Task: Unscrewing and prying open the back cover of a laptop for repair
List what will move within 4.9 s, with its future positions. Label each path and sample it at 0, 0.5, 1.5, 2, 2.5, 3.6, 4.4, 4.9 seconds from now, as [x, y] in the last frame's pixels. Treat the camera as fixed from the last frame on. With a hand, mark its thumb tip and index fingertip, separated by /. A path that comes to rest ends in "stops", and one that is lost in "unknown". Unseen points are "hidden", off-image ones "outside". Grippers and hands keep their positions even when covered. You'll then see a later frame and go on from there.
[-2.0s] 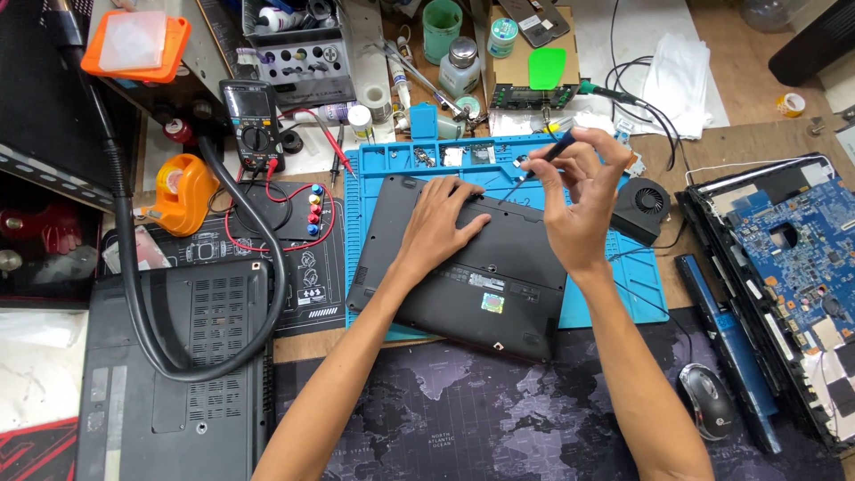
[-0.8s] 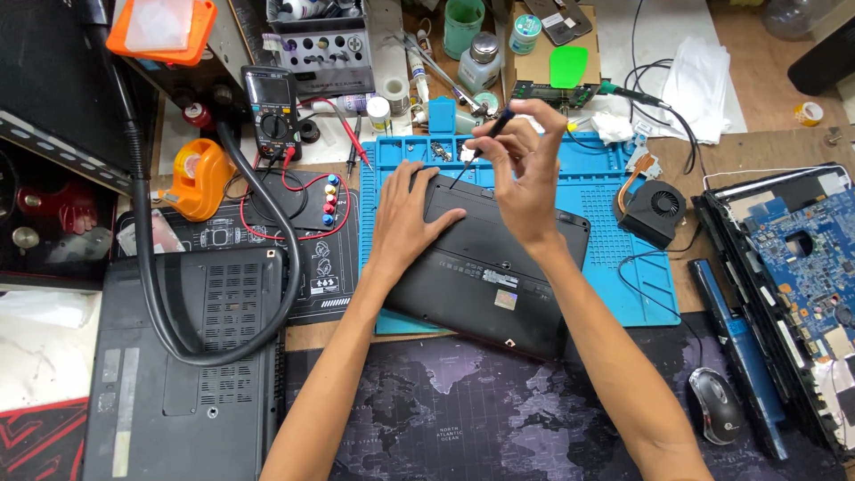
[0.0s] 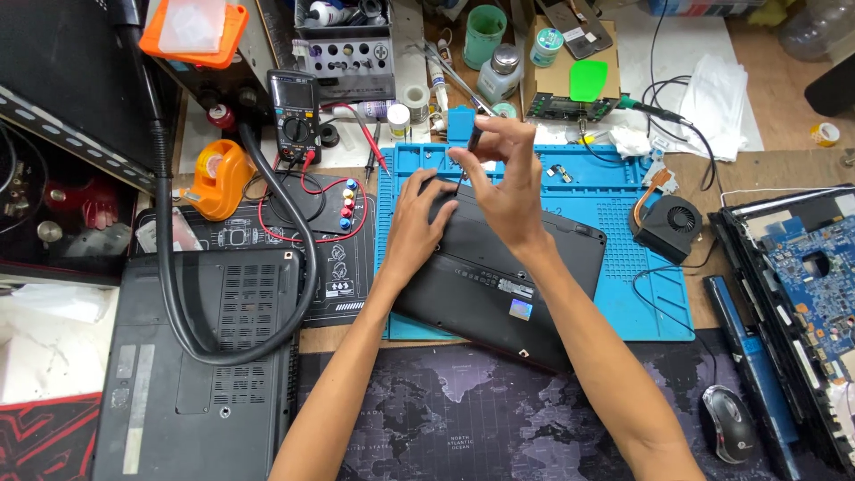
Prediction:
black and blue precision screwdriver: [470, 151] [464, 147] [462, 146] [465, 144] [464, 147] [464, 147] [477, 171] [525, 218]
right hand: [455, 148]/[483, 117] [451, 130]/[470, 111] [460, 127]/[471, 109] [454, 131]/[474, 106] [457, 130]/[470, 109] [462, 139]/[471, 110] [474, 177]/[458, 148] [486, 211]/[466, 195]

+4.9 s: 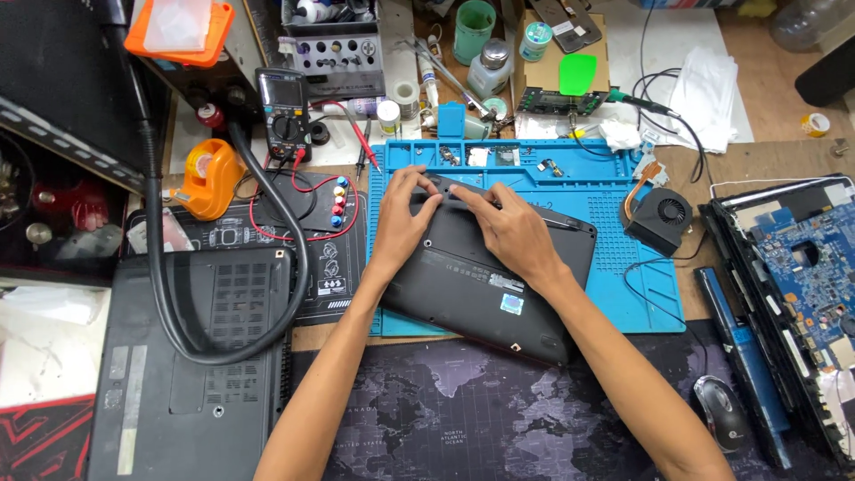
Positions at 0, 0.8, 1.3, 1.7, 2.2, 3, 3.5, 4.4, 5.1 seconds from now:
black laptop with hologram sticker: [482, 265] [482, 265] [482, 265] [482, 265] [482, 265] [482, 265] [482, 267] [476, 274] [467, 278]
black and blue precision screwdriver: [514, 212] [525, 215] [527, 211] [525, 212] [526, 211] [524, 212] [580, 212] [571, 218] [565, 190]
left hand: [440, 194]/[434, 195] [411, 162]/[406, 168] [399, 154]/[399, 153] [402, 153]/[402, 151] [401, 153]/[403, 154] [440, 180]/[433, 174] [435, 176]/[429, 177] [409, 210]/[382, 195] [424, 216]/[404, 189]
right hand: [476, 207]/[456, 190] [480, 202]/[459, 187] [481, 202]/[461, 186] [481, 203]/[461, 186] [481, 201]/[462, 184] [485, 199]/[473, 189] [563, 215]/[580, 211] [543, 214]/[576, 219] [549, 192]/[560, 182]

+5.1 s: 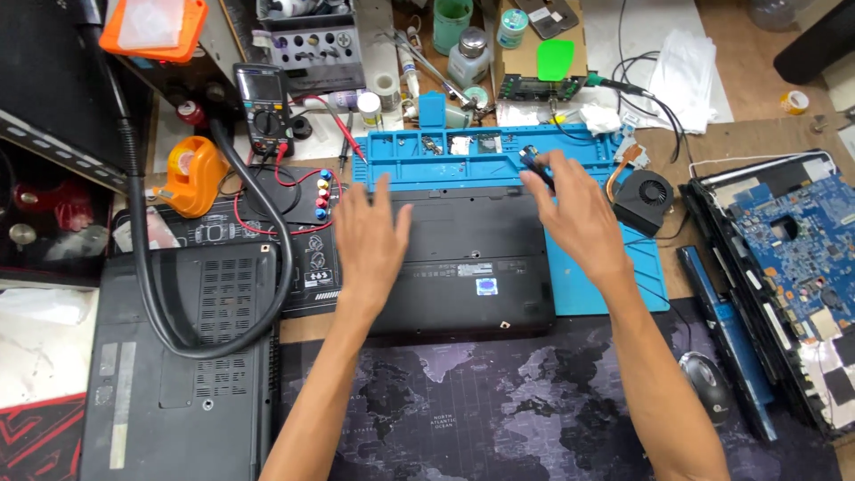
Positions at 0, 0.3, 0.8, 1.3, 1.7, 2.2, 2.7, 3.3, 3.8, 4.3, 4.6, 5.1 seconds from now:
black and blue precision screwdriver: [542, 172] [595, 191] [597, 227] [596, 223] [593, 219] stops
left hand: [405, 205]/[385, 178] [511, 246]/[518, 221] [541, 251]/[545, 246] stops
right hand: [526, 175]/[538, 165] [590, 184]/[590, 161] [599, 221]/[632, 203] [594, 213]/[634, 198] [594, 214]/[620, 201] [603, 212]/[634, 202] [612, 203]/[633, 192] [612, 203]/[638, 190] [607, 209]/[636, 192] [613, 204]/[634, 191] [608, 208]/[632, 196] [602, 211]/[631, 194]

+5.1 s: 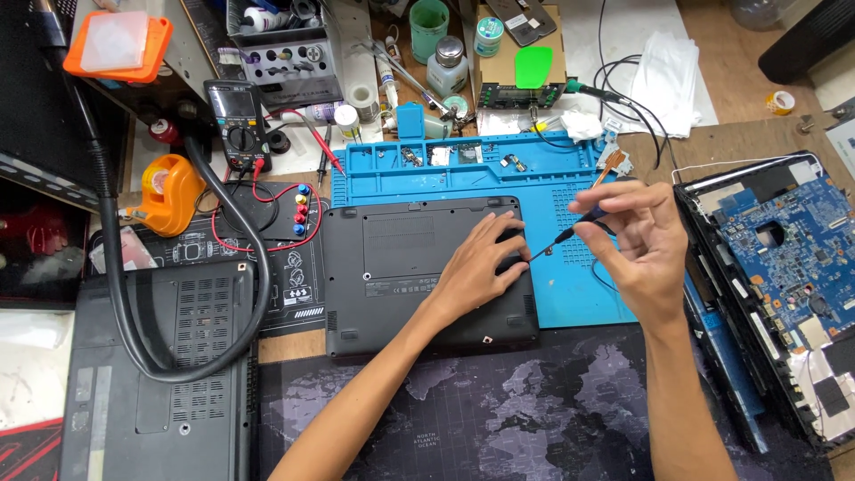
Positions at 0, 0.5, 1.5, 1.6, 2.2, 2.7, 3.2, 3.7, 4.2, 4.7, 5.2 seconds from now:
black and blue precision screwdriver: [569, 231] [569, 228] [606, 179] [595, 176] [564, 180] [562, 181] [557, 184] stops
left hand: [528, 267]/[524, 263] [528, 267]/[525, 261] [519, 253]/[513, 253] [521, 254]/[512, 252] [365, 168]/[367, 161] [346, 163]/[353, 154] [350, 172]/[362, 160] [350, 172]/[359, 158] [351, 172]/[361, 158] stops
right hand: [578, 225]/[607, 208] [584, 219]/[606, 200] [589, 187]/[567, 180] [585, 183]/[563, 177] [560, 187]/[543, 188] [555, 190]/[542, 186] [549, 193]/[538, 188] stops

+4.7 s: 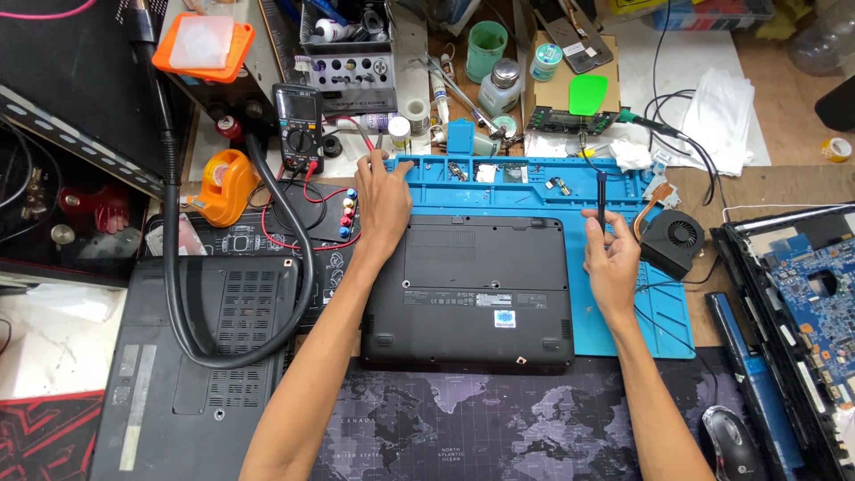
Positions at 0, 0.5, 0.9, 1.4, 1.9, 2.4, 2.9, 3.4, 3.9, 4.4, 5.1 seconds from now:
black and blue precision screwdriver: [601, 211] [602, 211] [602, 211] [605, 209] [608, 209] [611, 208] [613, 208] [612, 206] [614, 207] [600, 207] [401, 234]
left hand: [397, 181]/[409, 168] [398, 181]/[411, 173] [399, 179]/[413, 175] [401, 178]/[414, 175] [402, 178]/[414, 174] [403, 180]/[414, 175] [402, 180]/[415, 176] [403, 179]/[414, 175] [406, 180]/[415, 176] [393, 201]/[411, 190] [354, 281]/[364, 260]
right hand: [590, 222]/[581, 215] [591, 222]/[580, 214] [591, 221]/[581, 216] [596, 218]/[583, 214] [601, 215]/[587, 213] [613, 213]/[590, 212] [620, 212]/[592, 211] [618, 211]/[592, 211] [618, 210]/[593, 209] [599, 210]/[581, 211] [403, 238]/[435, 190]

